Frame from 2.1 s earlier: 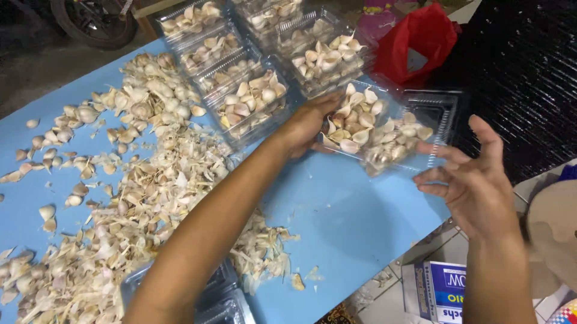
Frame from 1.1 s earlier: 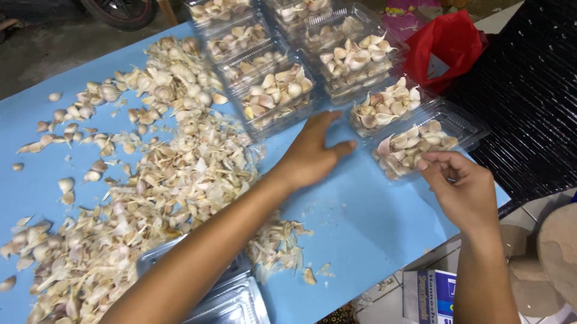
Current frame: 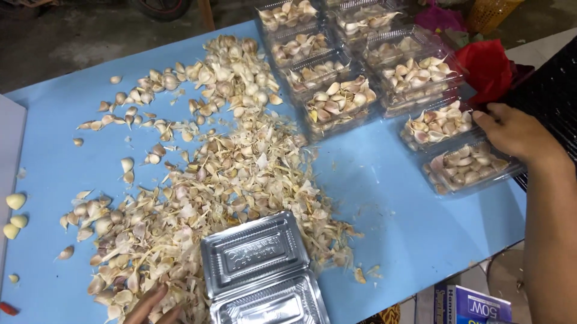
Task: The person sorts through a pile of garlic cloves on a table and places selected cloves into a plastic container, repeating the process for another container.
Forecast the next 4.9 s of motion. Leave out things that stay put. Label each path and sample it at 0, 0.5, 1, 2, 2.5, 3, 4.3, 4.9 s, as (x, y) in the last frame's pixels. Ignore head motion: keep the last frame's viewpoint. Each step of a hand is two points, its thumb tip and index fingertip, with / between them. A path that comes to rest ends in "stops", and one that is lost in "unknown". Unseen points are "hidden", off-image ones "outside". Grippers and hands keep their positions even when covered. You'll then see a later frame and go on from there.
right hand: (475, 109)/(490, 104) (471, 119)/(484, 106) (423, 189)/(444, 157) (323, 275)/(311, 245) (307, 278)/(288, 251) (221, 246)/(206, 225) (161, 154)/(155, 161) (160, 155)/(160, 164)

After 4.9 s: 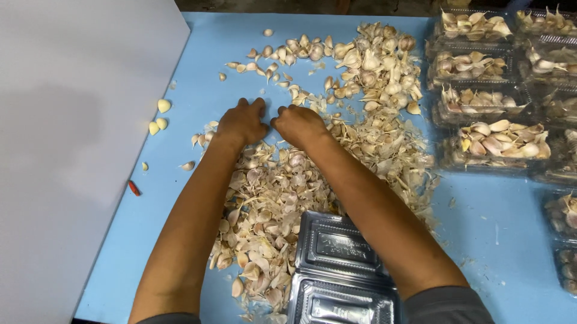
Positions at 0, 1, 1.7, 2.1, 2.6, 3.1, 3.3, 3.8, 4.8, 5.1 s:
pale garlic clove: hidden hidden hidden hidden (292, 149) (319, 256) (333, 309) stops
plump tan garlic clove: hidden (363, 305) (351, 307) (346, 308) (365, 312) stops
left hand: (263, 127)/(261, 117) (260, 133)/(267, 127) (261, 129)/(270, 116) (263, 134)/(271, 117) (286, 159)/(296, 153) (332, 316)/(340, 313) (337, 313)/(342, 307) (341, 321)/outside (335, 300)/(327, 293) (329, 286)/(324, 283)
right hand: (287, 121)/(282, 128) (360, 304)/(352, 302) (360, 322)/(349, 305) outside/(353, 301) (367, 323)/(361, 299) (373, 289)/(370, 269) (361, 241)/(355, 223) (344, 195)/(323, 180) (356, 271)/(360, 266) outside

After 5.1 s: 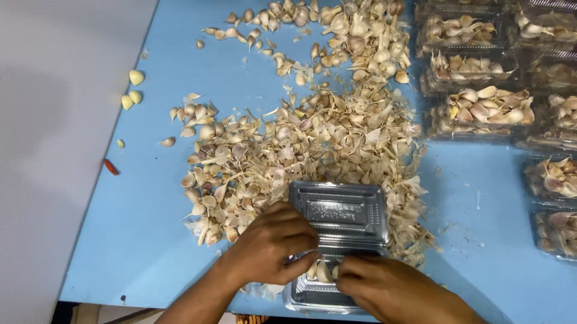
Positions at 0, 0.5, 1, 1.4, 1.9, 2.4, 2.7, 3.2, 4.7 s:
small beige garlic clove: hidden hidden hidden hidden (295, 146) (333, 148) (336, 160) (339, 154) hidden
left hand: (321, 250)/(316, 248) (305, 218)/(303, 201) (277, 197)/(266, 165) (282, 199)/(270, 169) (281, 203)/(270, 170) (280, 199)/(274, 171) (291, 200)/(290, 181) (332, 172)/(339, 162) (317, 270)/(315, 267)
right hand: (350, 292)/(347, 293) (307, 161)/(302, 165) (311, 158)/(300, 150) (301, 167)/(285, 157) (301, 151)/(288, 150) (330, 146)/(325, 141) (338, 160)/(329, 153) (338, 162)/(329, 151) (380, 283)/(343, 263)

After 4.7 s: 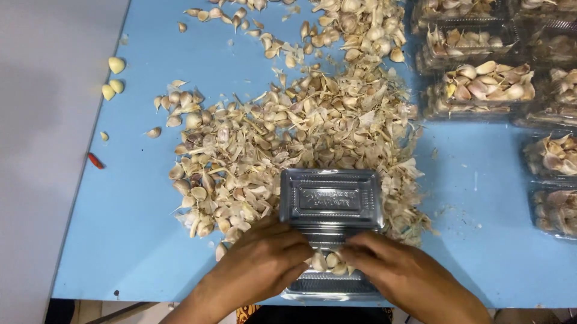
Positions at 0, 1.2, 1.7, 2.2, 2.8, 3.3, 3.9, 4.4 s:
left hand: (310, 261)/(307, 258) (265, 152)/(264, 151) (262, 150)/(260, 142) (267, 148)/(265, 138) (259, 151)/(266, 137) (252, 141)/(257, 138) (268, 165)/(280, 160) (315, 252)/(327, 253)
right hand: (375, 270)/(337, 252) (281, 148)/(281, 146) (275, 153)/(270, 139) (280, 141)/(273, 137) (273, 147)/(268, 140) (269, 150)/(268, 141) (297, 124)/(289, 125) (345, 223)/(333, 214)

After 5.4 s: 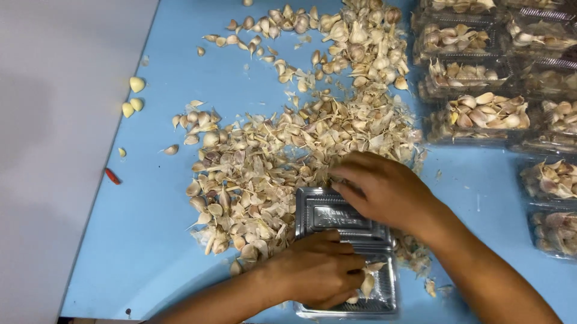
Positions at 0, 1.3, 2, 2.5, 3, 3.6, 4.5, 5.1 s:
whitish garlic clove: hidden (327, 118) (328, 155) (358, 252) (380, 277) stops
left hand: (358, 292)/(348, 280) (354, 249)/(345, 244) (316, 176)/(319, 163) (319, 189)/(323, 177) (291, 170)/(295, 157) (281, 171)/(283, 165) (281, 170)/(286, 164) (282, 170)/(289, 161)
right hand: (336, 186)/(329, 171) (315, 131)/(309, 125) (335, 159)/(323, 152) (357, 259)/(346, 251) (349, 238)/(337, 221) (305, 146)/(285, 138) (300, 156)/(287, 147) (304, 149)/(300, 144)

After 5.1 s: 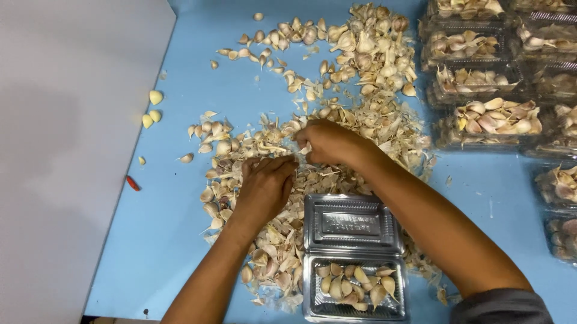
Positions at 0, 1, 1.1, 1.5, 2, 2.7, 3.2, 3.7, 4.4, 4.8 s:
small bunch of garlic cloves: (306, 148) (367, 234) (364, 253) (371, 270) hidden hidden hidden hidden hidden hidden
yellowish garlic clove: hidden hidden hidden hidden hidden hidden hidden hidden (317, 115) (298, 129)
left hand: (291, 178)/(298, 169) (329, 201)/(335, 197) (338, 217)/(342, 213) (359, 272)/(350, 270) (373, 292)/(361, 287) (364, 303)/(356, 292) (366, 300)/(356, 288) stops
right hand: (312, 157)/(309, 152) (363, 243)/(355, 237) (367, 261)/(357, 250) (379, 284)/(369, 267) (389, 290)/(374, 276) (320, 134)/(313, 117) (315, 147)/(304, 127) (308, 139)/(302, 127) (315, 124)/(313, 115) (303, 135)/(295, 125)

